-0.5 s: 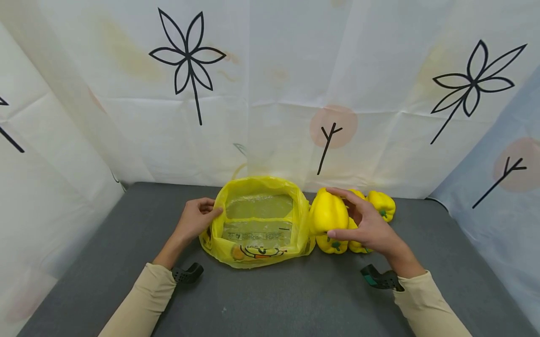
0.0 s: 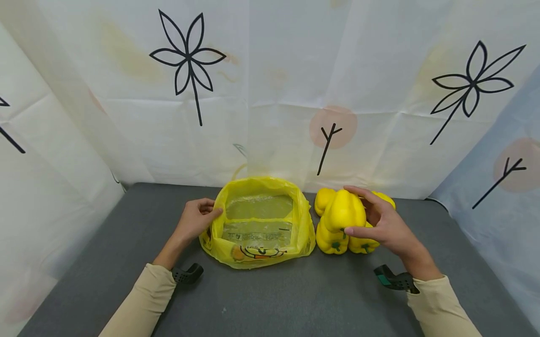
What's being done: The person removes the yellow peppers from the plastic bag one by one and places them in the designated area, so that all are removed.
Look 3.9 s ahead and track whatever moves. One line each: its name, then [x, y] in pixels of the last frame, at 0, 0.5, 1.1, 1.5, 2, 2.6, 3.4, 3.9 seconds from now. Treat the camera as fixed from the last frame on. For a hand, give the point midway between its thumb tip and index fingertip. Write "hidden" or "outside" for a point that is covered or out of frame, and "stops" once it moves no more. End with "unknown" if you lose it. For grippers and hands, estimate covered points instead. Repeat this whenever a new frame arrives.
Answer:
yellow bell pepper: [345, 212] [359, 212] [380, 213] [391, 218] [400, 225] [398, 232] [393, 238] [391, 237]
right hand: [345, 207] [359, 207] [381, 208] [393, 212] [402, 218] [400, 224] [392, 232] [391, 231]

